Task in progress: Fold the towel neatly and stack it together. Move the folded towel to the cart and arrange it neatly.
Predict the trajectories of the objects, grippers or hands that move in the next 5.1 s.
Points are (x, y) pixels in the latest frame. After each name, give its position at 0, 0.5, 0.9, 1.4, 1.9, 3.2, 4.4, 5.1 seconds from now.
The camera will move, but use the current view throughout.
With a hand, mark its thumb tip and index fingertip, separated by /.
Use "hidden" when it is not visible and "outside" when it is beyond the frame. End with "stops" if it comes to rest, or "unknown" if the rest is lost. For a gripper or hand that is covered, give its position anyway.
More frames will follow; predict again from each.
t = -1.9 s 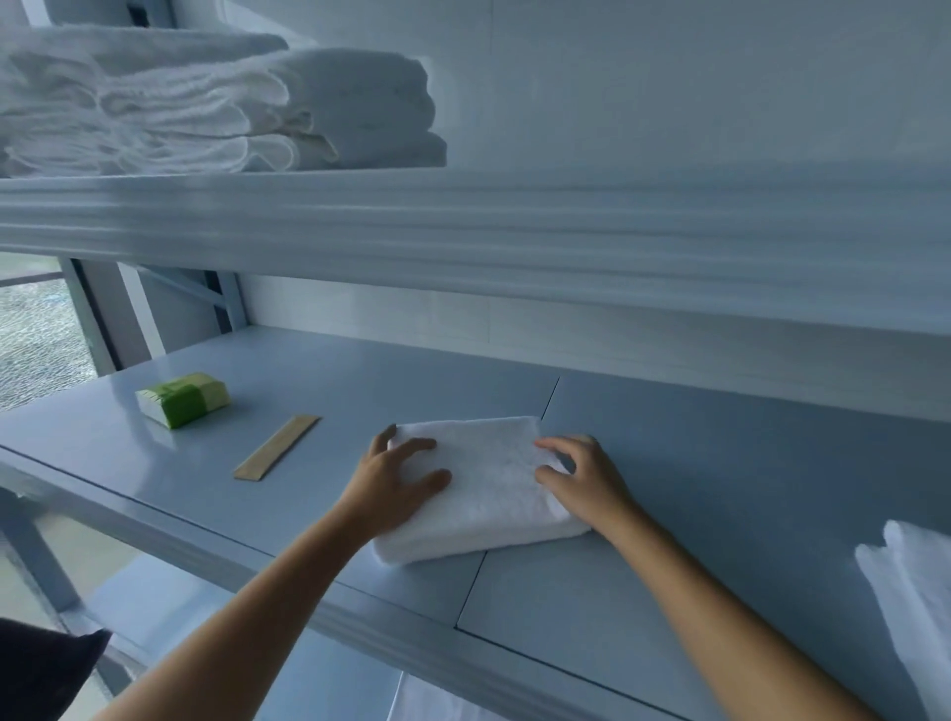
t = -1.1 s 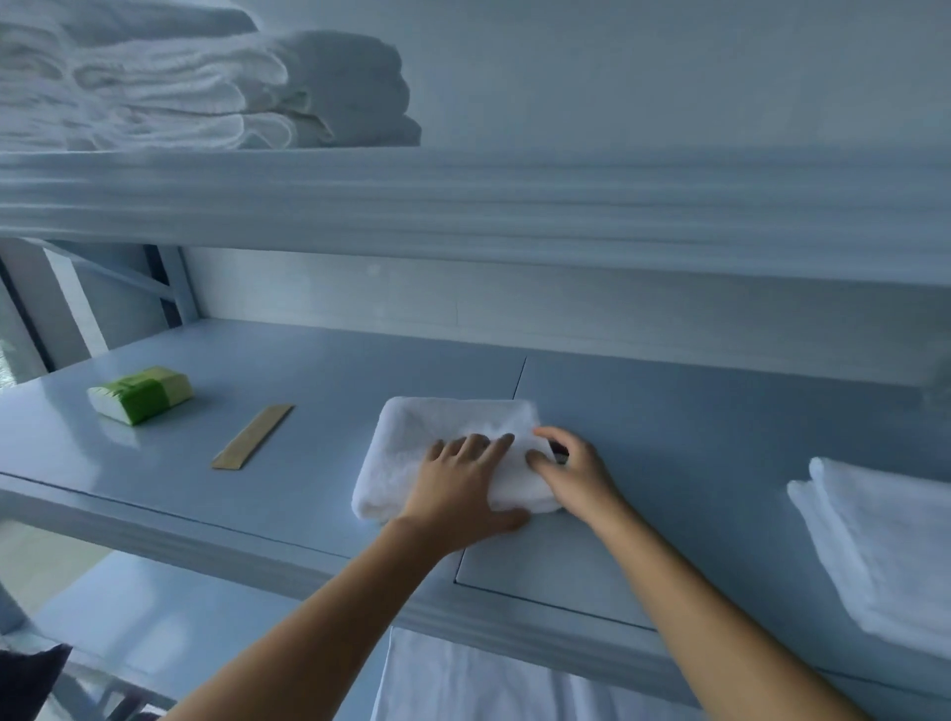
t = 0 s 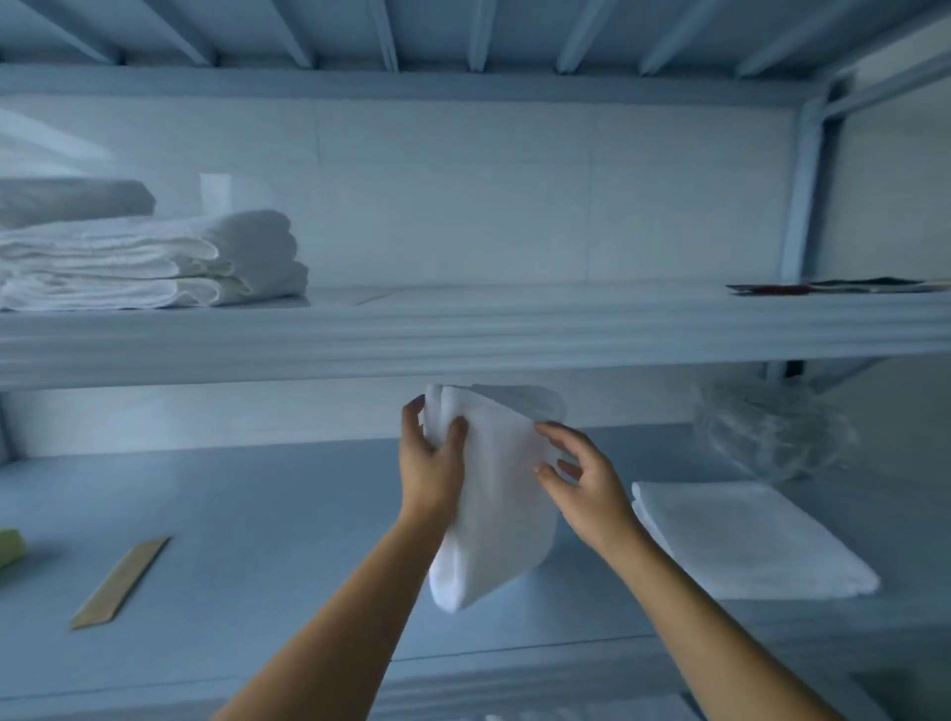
folded white terry towel: (495, 488) (643, 477) (738, 495) (758, 526) (742, 499) (744, 513) (789, 537) outside
folded white terry towel: (750, 538) (750, 538) (750, 538) (750, 538) (750, 538) (750, 538) (728, 639) hidden
left hand: (459, 421)/(434, 396) (587, 448)/(569, 454) (680, 472)/(640, 465) (699, 503)/(662, 468) (715, 495)/(674, 459) (698, 513)/(667, 488) (723, 529)/(700, 489) outside
right hand: (538, 468)/(534, 429) (718, 516)/(721, 479) (809, 530)/(817, 489) (808, 527)/(812, 483) (791, 489)/(777, 444) (804, 507)/(778, 480) (871, 558)/(862, 510) outside

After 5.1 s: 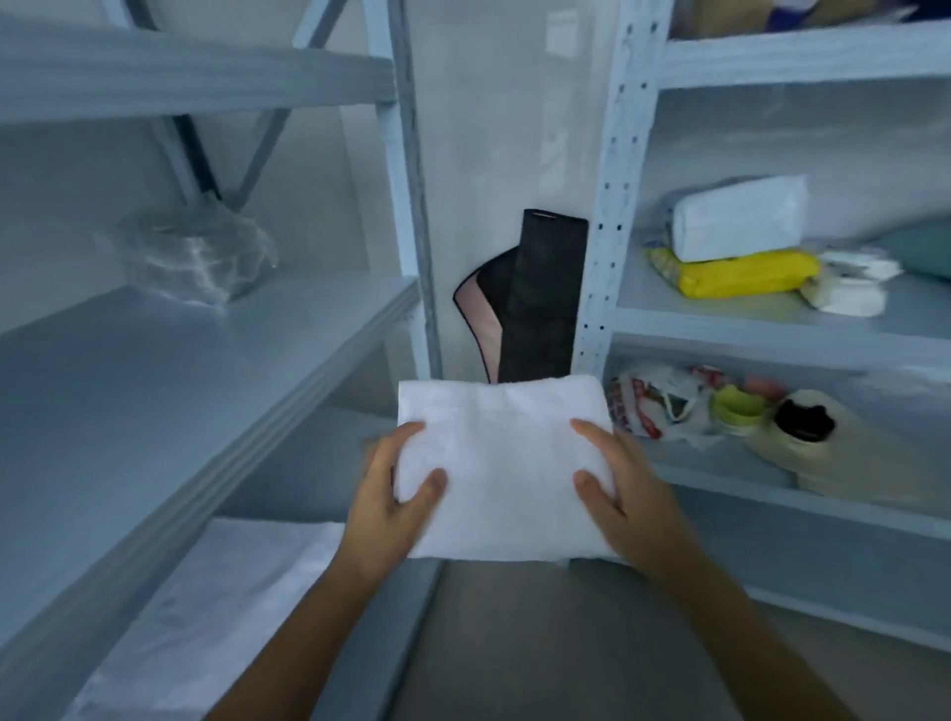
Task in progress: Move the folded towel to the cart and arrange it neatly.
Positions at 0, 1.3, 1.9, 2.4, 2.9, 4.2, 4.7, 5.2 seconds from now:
folded white terry towel: (507, 468) outside hidden hidden hidden hidden hidden hidden
left hand: (442, 471)/(421, 429) outside outside unknown

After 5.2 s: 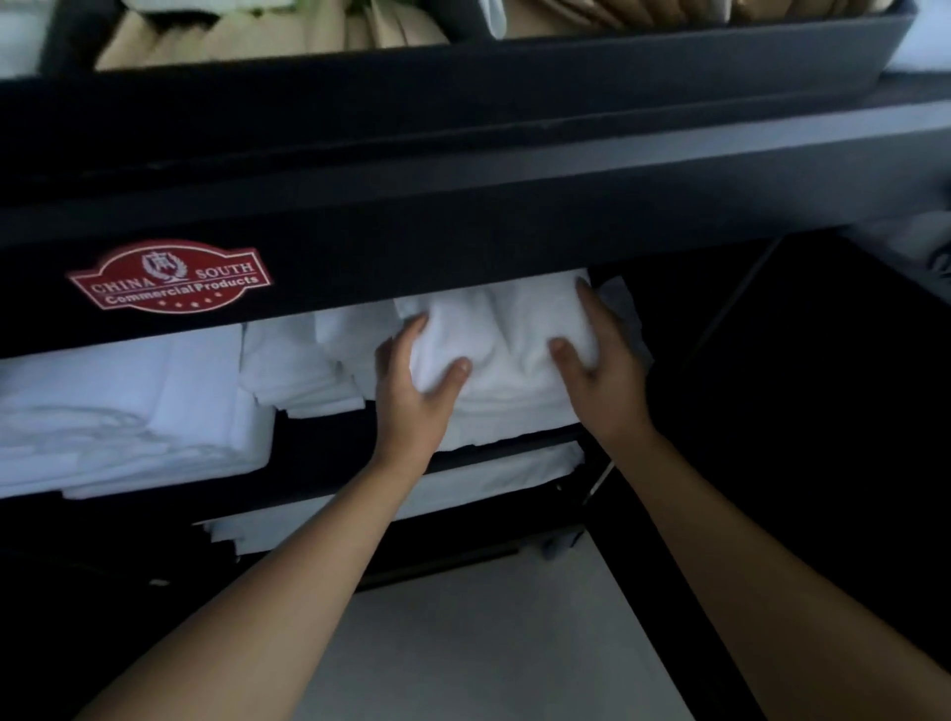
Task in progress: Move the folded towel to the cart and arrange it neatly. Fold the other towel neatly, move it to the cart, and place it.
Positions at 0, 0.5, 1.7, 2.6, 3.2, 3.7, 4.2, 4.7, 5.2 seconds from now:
folded white terry towel: (502, 401) (505, 398) (549, 456) hidden hidden hidden hidden hidden hidden
left hand: (465, 364)/(428, 321) (456, 385)/(426, 342) (515, 692)/(466, 588) unknown
right hand: (558, 338)/(588, 290) (563, 359)/(564, 330) (602, 648)/(621, 536) unknown

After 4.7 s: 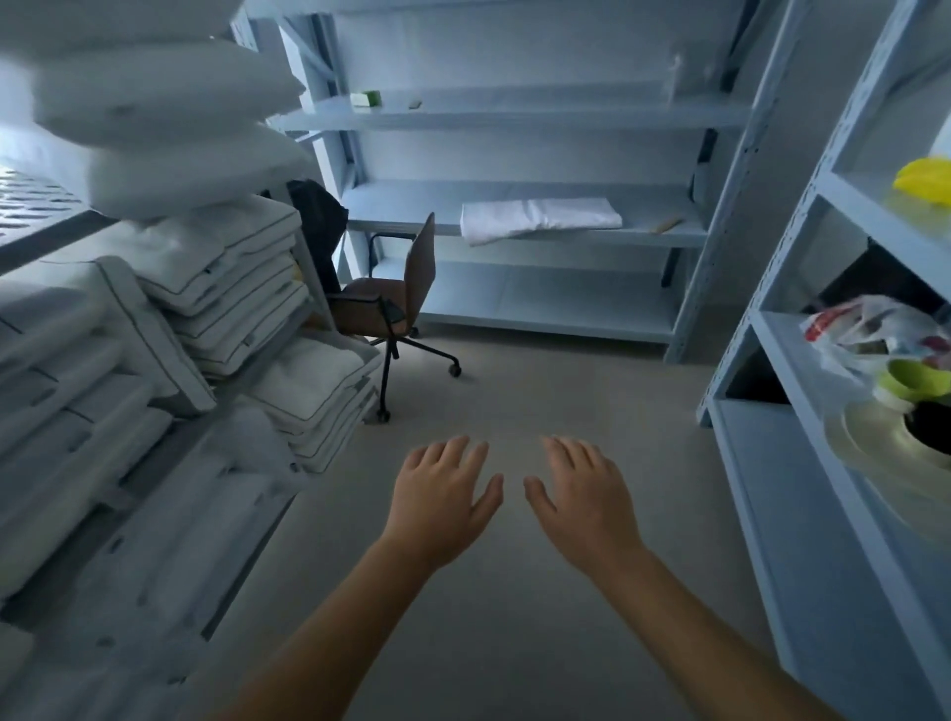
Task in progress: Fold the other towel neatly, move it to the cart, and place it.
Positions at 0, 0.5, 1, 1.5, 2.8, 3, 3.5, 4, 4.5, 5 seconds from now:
large smooth white cloth: (538, 217) (538, 217) (538, 217) (538, 217) (538, 217) (538, 217) (538, 217) (538, 217) (538, 217) (557, 208)
left hand: (494, 477)/(476, 452) (487, 301)/(478, 294) (519, 228)/(512, 224) (516, 182)/(510, 181) (544, 199)/(538, 202) (550, 214)/(545, 214) (556, 219)/(549, 220) (559, 223)/(551, 220) (561, 222)/(552, 220) (579, 212)/(571, 217)
right hand: (533, 476)/(551, 446) (511, 305)/(528, 295) (538, 233)/(551, 232) (533, 184)/(542, 185) (564, 199)/(569, 197) (574, 215)/(579, 213) (583, 225)/(587, 221) (603, 223)/(611, 218) (604, 219)/(611, 214) (620, 209)/(624, 198)

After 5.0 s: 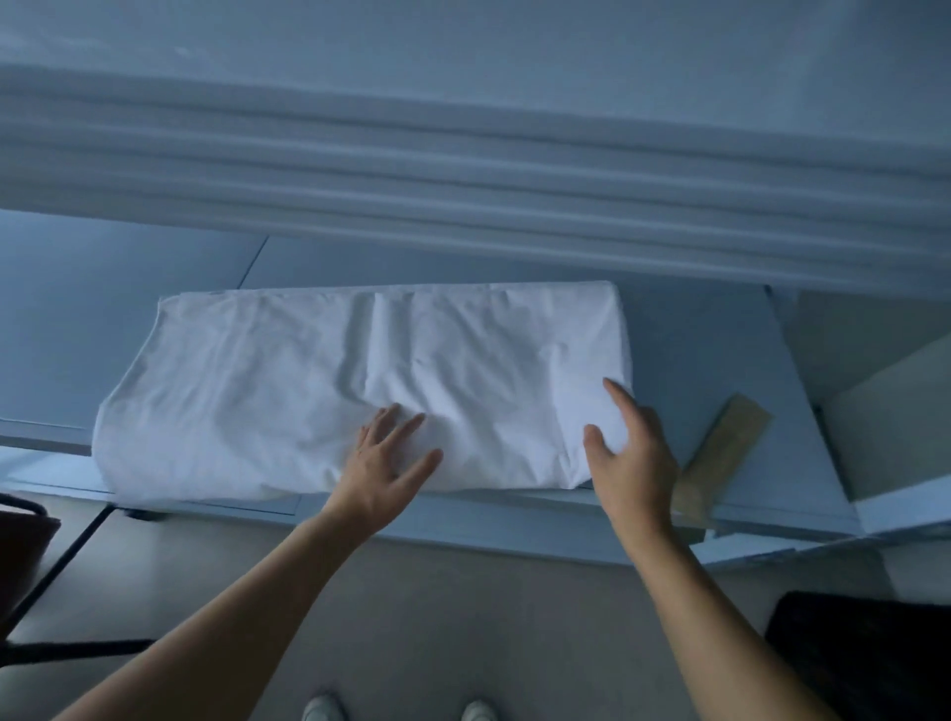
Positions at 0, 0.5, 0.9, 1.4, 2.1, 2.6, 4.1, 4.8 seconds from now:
large smooth white cloth: (371, 389) (325, 393) (260, 383) (289, 380) (268, 385) (251, 396) (227, 468) (75, 644)
left hand: (438, 454)/(424, 417) (294, 418)/(303, 411) (187, 384)/(255, 399) (82, 398)/(109, 399) (112, 372)/(105, 313) (85, 436)/(81, 395) (44, 453)/(35, 432) outside
right hand: (590, 431)/(607, 386) (394, 423)/(363, 388) (201, 368)/(158, 334) (67, 440)/(114, 383) (230, 385)/(267, 358) (239, 389)/(264, 360) (284, 454)/(311, 410) (89, 620)/(134, 523)

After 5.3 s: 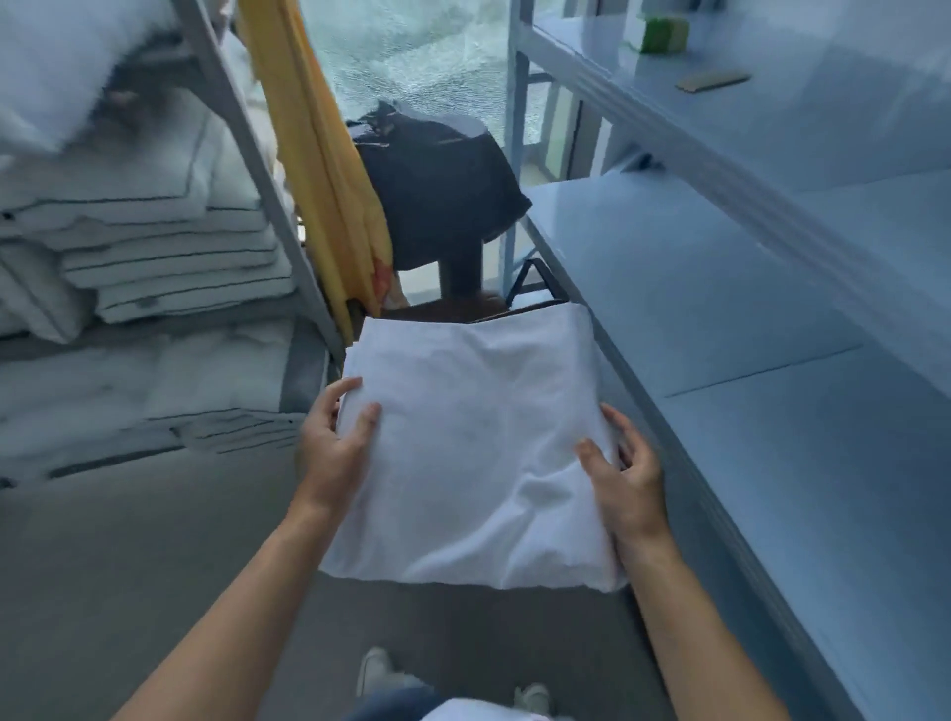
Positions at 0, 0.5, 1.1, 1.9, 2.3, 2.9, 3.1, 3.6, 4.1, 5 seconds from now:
large smooth white cloth: (473, 449) outside outside hidden hidden hidden hidden hidden hidden outside
left hand: (375, 404)/(364, 381) outside unknown
right hand: (581, 446)/(597, 408) (59, 507)/(65, 451) outside unknown

